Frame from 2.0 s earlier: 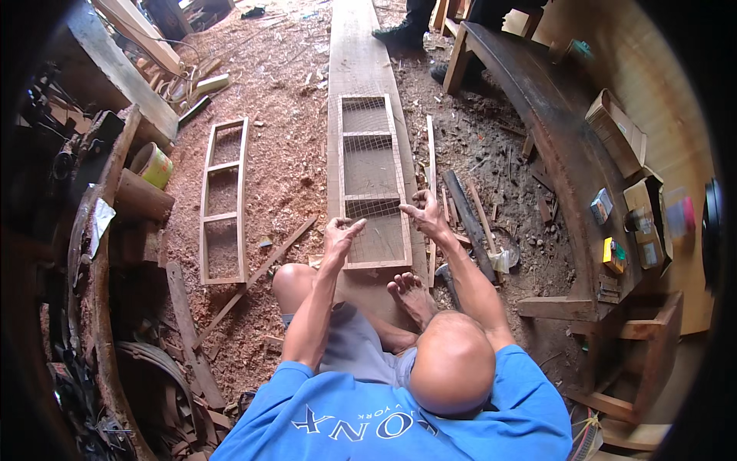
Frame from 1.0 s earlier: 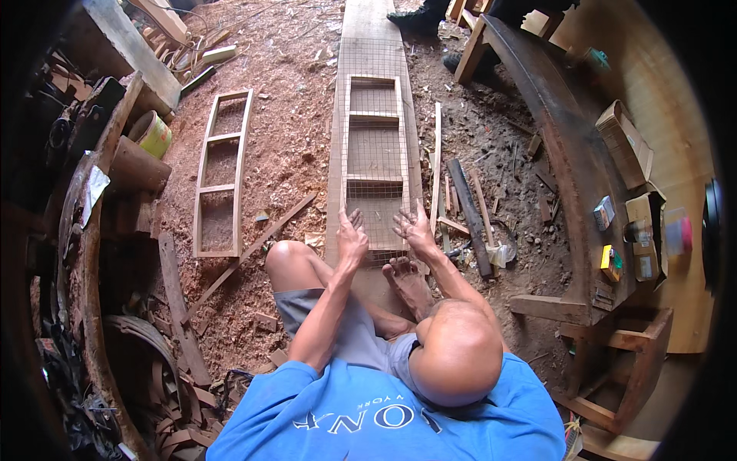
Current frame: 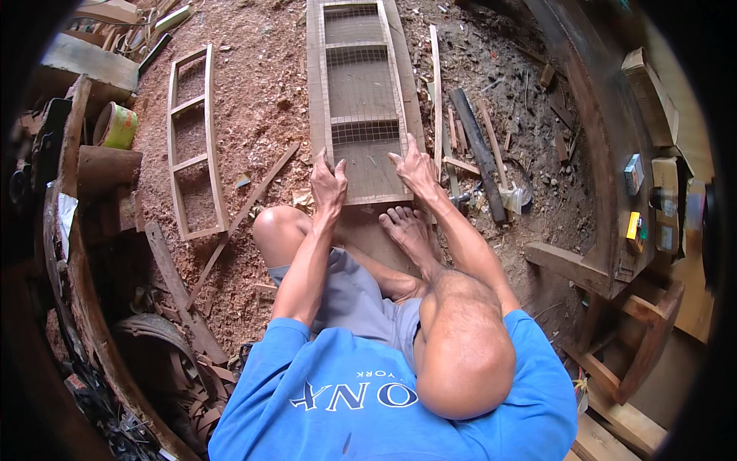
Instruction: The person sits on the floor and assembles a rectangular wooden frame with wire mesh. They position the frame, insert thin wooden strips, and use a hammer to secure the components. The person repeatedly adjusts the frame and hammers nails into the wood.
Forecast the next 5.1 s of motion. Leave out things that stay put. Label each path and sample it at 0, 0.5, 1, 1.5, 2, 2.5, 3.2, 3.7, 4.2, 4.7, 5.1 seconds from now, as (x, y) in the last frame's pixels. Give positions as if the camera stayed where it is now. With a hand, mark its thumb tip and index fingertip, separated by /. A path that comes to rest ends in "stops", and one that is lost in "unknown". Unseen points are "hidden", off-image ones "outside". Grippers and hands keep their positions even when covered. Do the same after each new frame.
left hand: (342, 162)/(325, 149) (344, 166)/(333, 154) (352, 168)/(332, 159) (354, 176)/(339, 163) (341, 179)/(332, 172) (381, 163)/(374, 135) (378, 163)/(372, 136) (373, 159)/(368, 139) stops
right hand: (392, 155)/(413, 135) (390, 158)/(413, 140) (390, 158)/(412, 142) (388, 161)/(415, 142) (397, 162)/(408, 136) (396, 163)/(407, 139) (414, 194)/(422, 177) (411, 195)/(420, 179) (416, 201)/(420, 183) (414, 215)/(411, 199) (412, 215)/(412, 200)

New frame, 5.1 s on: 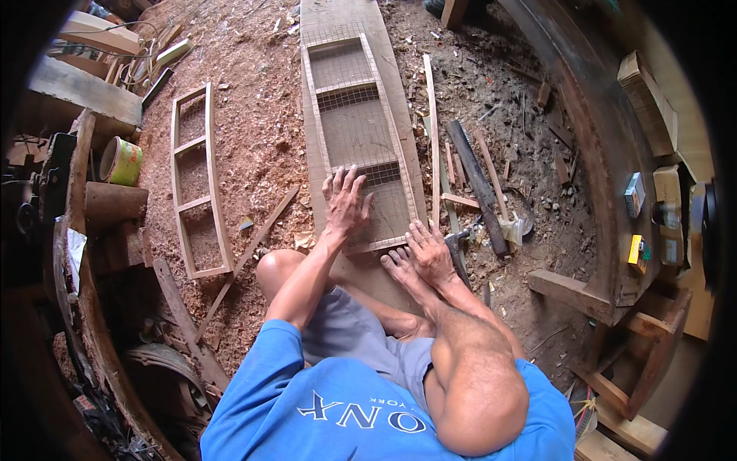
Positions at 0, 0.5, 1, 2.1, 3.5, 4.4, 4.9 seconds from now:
long thin pale wooden strip: (435, 139) (435, 139) (435, 139) (435, 139) (432, 155) (394, 109) (403, 97)
left hand: (370, 196)/(362, 176) (367, 197)/(363, 177) (384, 111)/(375, 84) (372, 65)/(357, 46) (398, 178)/(394, 144) (398, 176)/(390, 143) unknown
right hand: (410, 249)/(409, 234) (367, 237)/(370, 200) (365, 243)/(365, 210) (370, 251)/(368, 217) (432, 224)/(441, 225) (410, 192)/(415, 166) (409, 196)/(419, 173)

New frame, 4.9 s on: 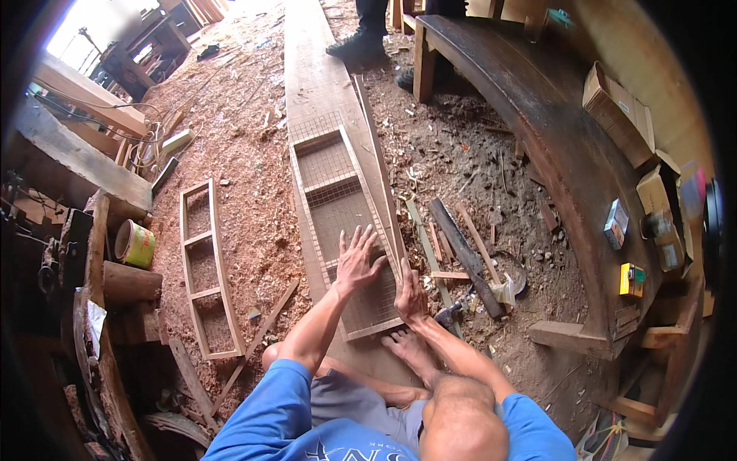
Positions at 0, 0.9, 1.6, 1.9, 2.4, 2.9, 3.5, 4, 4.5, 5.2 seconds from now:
long thin pale wooden strip: (385, 184) (376, 210) (378, 196) (370, 179) (378, 198) (375, 195) (377, 210) (378, 212) (381, 196) (375, 208)

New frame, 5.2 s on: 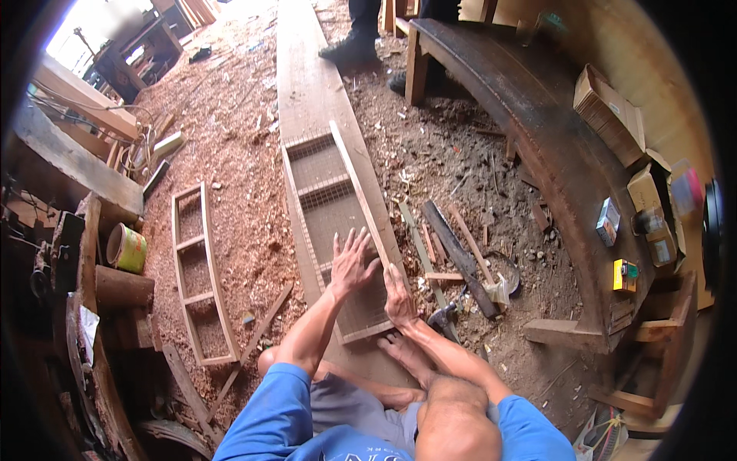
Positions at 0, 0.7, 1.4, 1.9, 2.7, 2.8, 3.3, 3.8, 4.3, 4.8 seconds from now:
long thin pale wooden strip: (367, 211) (370, 220) (373, 229) (375, 233) (373, 234) (373, 233) (374, 231) (375, 231) (376, 230) (367, 212)
left hand: (379, 261)/(369, 232) (377, 260)/(368, 232) (380, 271)/(388, 257) (377, 269)/(392, 253) (373, 271)/(388, 251) (372, 272)/(388, 251) (373, 271)/(390, 249) (390, 281)/(385, 248) (394, 283)/(388, 247) (397, 281)/(390, 246)
right hand: (395, 292)/(387, 267) (393, 290)/(387, 267) (389, 286)/(390, 266) (406, 320)/(410, 310) (399, 323)/(404, 316) (398, 324)/(405, 317) (400, 320)/(409, 314) (399, 321)/(409, 316) (402, 323)/(411, 313) (396, 316)/(398, 290)

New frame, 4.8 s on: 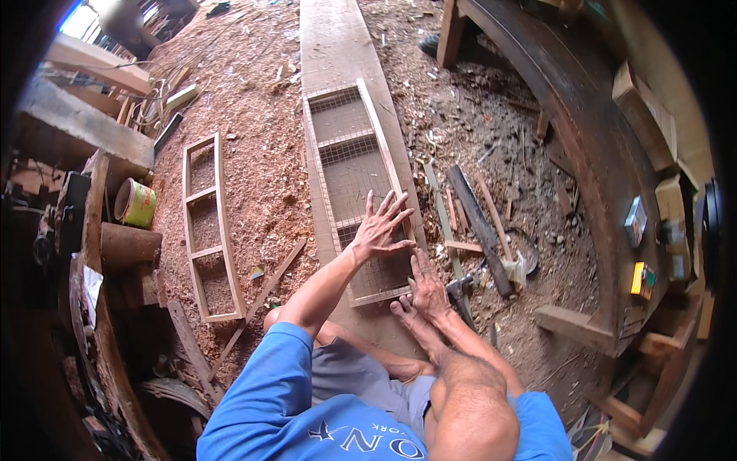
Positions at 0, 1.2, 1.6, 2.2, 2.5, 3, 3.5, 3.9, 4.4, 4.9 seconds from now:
long thin pale wooden strip: (390, 171) (392, 173) (392, 175) (395, 175) (408, 171) (391, 173) stops
left hand: (415, 246)/(411, 208) (378, 106)/(353, 94) unknown
right hand: (410, 283)/(415, 255) (406, 297)/(417, 266) (404, 298)/(417, 264) (422, 287)/(426, 267) (435, 282)/(437, 265) (420, 285)/(420, 265) (412, 281)/(418, 261) (410, 279)/(417, 265) (412, 293)/(413, 279) (401, 289)/(411, 259)

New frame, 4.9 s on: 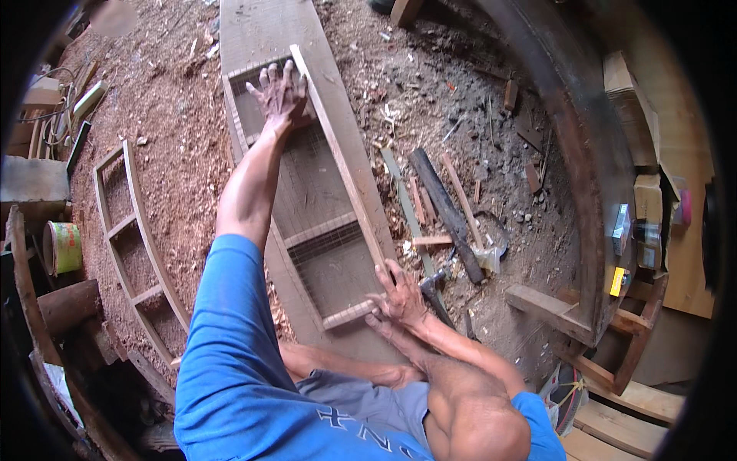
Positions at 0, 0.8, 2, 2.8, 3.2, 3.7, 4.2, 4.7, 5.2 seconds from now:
long thin pale wooden strip: (342, 165) (344, 170) (348, 161) (361, 166) (379, 158) (348, 178) (392, 186) (333, 146) (345, 173)
left hand: (304, 76)/(289, 59) (319, 105)/(304, 84) (326, 103)/(312, 83) (314, 104)/(308, 93) (312, 105)/(304, 89) stops
right hand: (369, 296)/(377, 264) (383, 282)/(380, 262) (360, 209)/(367, 183) (380, 226)/(387, 205) (379, 209)/(379, 195) (364, 230)/(367, 215) (392, 197)/(398, 178) (347, 200)/(349, 181) (360, 223)/(363, 207)

